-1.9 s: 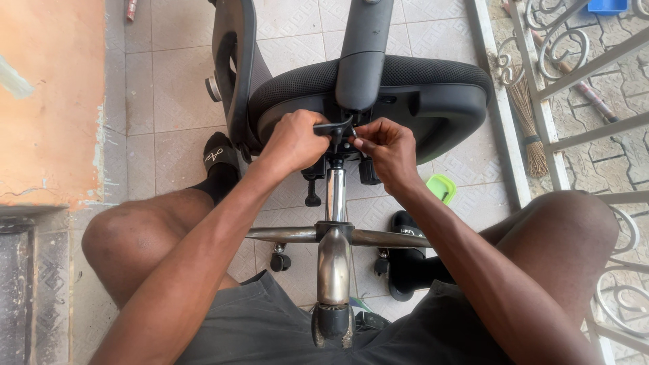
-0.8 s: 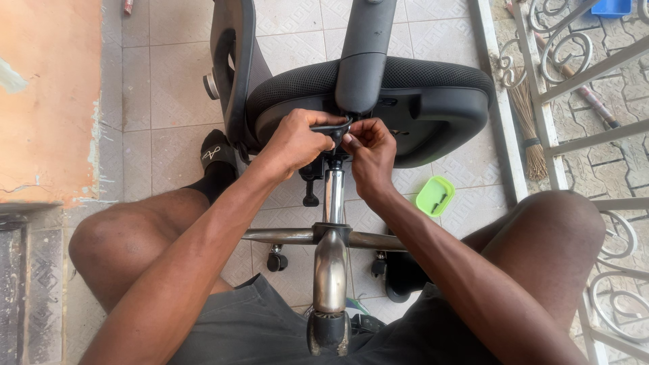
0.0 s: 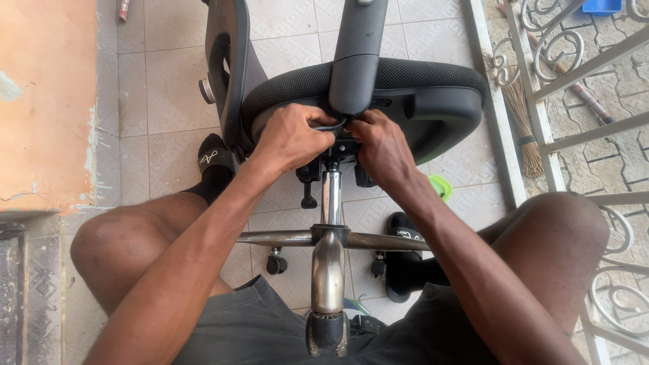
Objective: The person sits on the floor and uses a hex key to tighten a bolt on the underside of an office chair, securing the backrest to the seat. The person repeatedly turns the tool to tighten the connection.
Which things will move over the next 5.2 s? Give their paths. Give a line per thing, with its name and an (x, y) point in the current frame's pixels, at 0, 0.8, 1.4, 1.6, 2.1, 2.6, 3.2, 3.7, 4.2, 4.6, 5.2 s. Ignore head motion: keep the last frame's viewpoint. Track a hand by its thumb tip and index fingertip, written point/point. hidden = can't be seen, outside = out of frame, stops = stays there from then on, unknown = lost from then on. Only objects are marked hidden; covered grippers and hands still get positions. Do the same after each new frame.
silver L-shaped hex key: (343, 128) (343, 125) (339, 123) (340, 123) (343, 123) (346, 123) (345, 118) (373, 128) (342, 129) (342, 125) hidden
left hand: (323, 143)/(329, 128) (372, 24)/(363, 35) (369, 17)/(364, 26) (368, 16)/(363, 24) (366, 15)/(363, 22) (361, 9)/(361, 25) (364, 2)/(363, 10) (369, 11)/(369, 24) (366, 9)/(362, 20) stops
right hand: (366, 133)/(347, 124) (361, 136)/(346, 132) (335, 130)/(329, 129) (336, 131)/(327, 133) (360, 126)/(348, 124) (355, 137)/(341, 133) (350, 129)/(342, 130) (396, 130)/(386, 131) (352, 134)/(343, 135) (341, 131)/(333, 134) (352, 137)/(339, 132)

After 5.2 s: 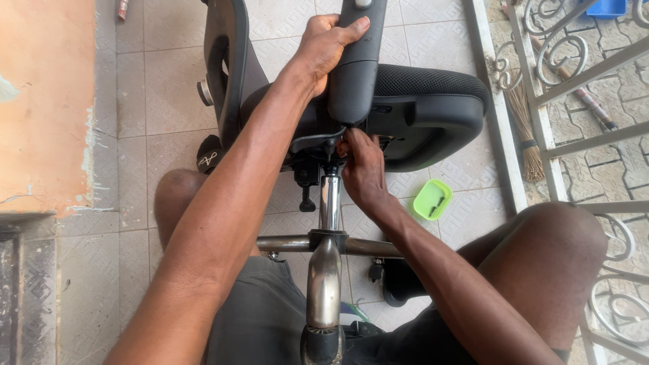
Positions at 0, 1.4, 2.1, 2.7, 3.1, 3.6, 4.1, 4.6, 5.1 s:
silver L-shaped hex key: hidden (342, 137) (343, 138) (343, 135) (343, 133) (347, 136) (354, 133) (363, 124) (356, 124)
right hand: (355, 148)/(341, 144) (341, 147)/(337, 147) (337, 146)/(333, 141) (337, 144)/(333, 145) (346, 147)/(335, 150) (365, 144)/(349, 141) (372, 126)/(367, 121) (381, 110)/(366, 118) (375, 114)/(347, 134)

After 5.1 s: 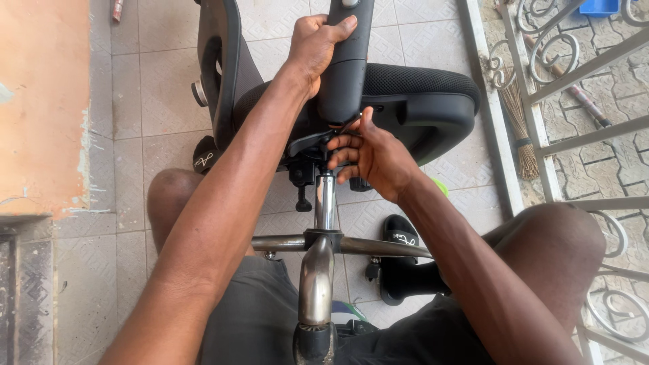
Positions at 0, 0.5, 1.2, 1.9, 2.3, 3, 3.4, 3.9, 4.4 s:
silver L-shaped hex key: (350, 123) (356, 134) (339, 134) (341, 155) (343, 154) (341, 150) (338, 149) stops
left hand: (355, 22)/(354, 34) (355, 22)/(352, 38) (359, 28)/(349, 35) (327, 161)/(316, 167) (325, 173)/(318, 184) (331, 162)/(307, 185) (328, 159)/(319, 187) (283, 133)/(276, 136) (367, 34)/(353, 47)
right hand: (368, 113)/(342, 133) (358, 133)/(344, 147) (343, 133)/(335, 151) (340, 150)/(334, 150) (338, 162)/(333, 155) (340, 154)/(325, 153) (335, 159)/(323, 159) (315, 159)/(322, 163) (313, 161)/(325, 167)

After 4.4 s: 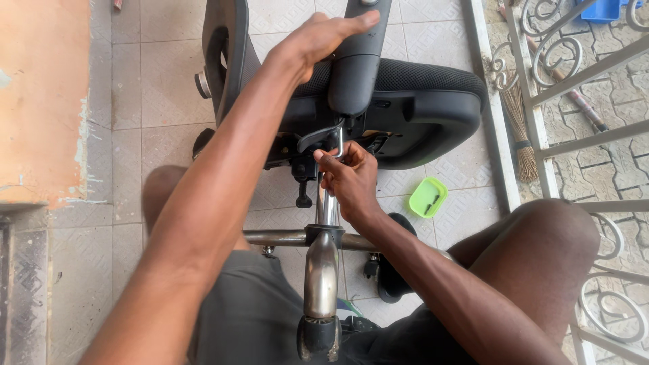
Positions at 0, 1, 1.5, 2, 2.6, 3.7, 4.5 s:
silver L-shaped hex key: (341, 145) (339, 142) (341, 129) (339, 134) (338, 130) (368, 130) (371, 135)
left hand: (376, 27)/(361, 41) (384, 24)/(367, 26) (379, 25)/(367, 31) (378, 24)/(368, 30) (377, 22)/(367, 28) (369, 19)/(365, 23) (372, 34)/(338, 34)
right hand: (318, 154)/(329, 160) (315, 155)/(331, 164) (346, 158)/(347, 156) (337, 145)/(323, 150) (336, 146)/(347, 151) (369, 139)/(358, 151) (352, 144)/(347, 148)

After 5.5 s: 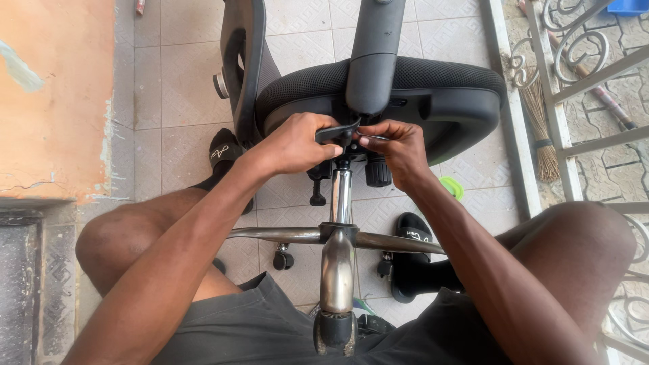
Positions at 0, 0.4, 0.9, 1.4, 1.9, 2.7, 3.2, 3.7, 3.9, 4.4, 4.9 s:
silver L-shaped hex key: (372, 137) (367, 136) (365, 133) (366, 132) (364, 132) (358, 131) (358, 128) (361, 124) (359, 124) (361, 130) (356, 128)
left hand: (338, 150)/(339, 139) (353, 132)/(354, 128) (335, 115)/(344, 123) (340, 116)/(341, 126) (339, 118)/(339, 126) (344, 116)/(348, 125) stops
right hand: (362, 141)/(361, 133) (359, 137)/(358, 131) (359, 136)/(357, 129) (361, 133)/(356, 128) (359, 133)/(356, 128) (360, 131)/(359, 129) (370, 130)/(370, 129) (366, 118)/(377, 122) (365, 119)/(375, 119) (372, 125)/(374, 131) (364, 139)/(357, 138)

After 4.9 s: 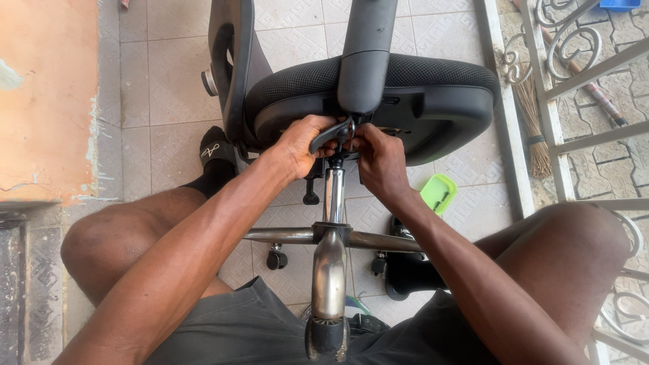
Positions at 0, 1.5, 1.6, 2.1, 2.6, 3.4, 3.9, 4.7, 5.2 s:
silver L-shaped hex key: (353, 130) hidden hidden hidden (354, 133) (373, 120) (380, 116) (350, 121) hidden
left hand: (339, 117)/(342, 128) (329, 135)/(342, 125) (329, 134)/(342, 122) (330, 134)/(342, 121) (334, 131)/(340, 122) (382, 15)/(379, 23) (380, 11)/(372, 22) stops
right hand: (362, 141)/(355, 140) (345, 141)/(343, 140) (343, 142)/(343, 139) (346, 145)/(348, 137) (374, 141)/(360, 138) (390, 112)/(369, 118) (367, 119)/(363, 117) (344, 125)/(348, 131) (352, 112)/(347, 125)

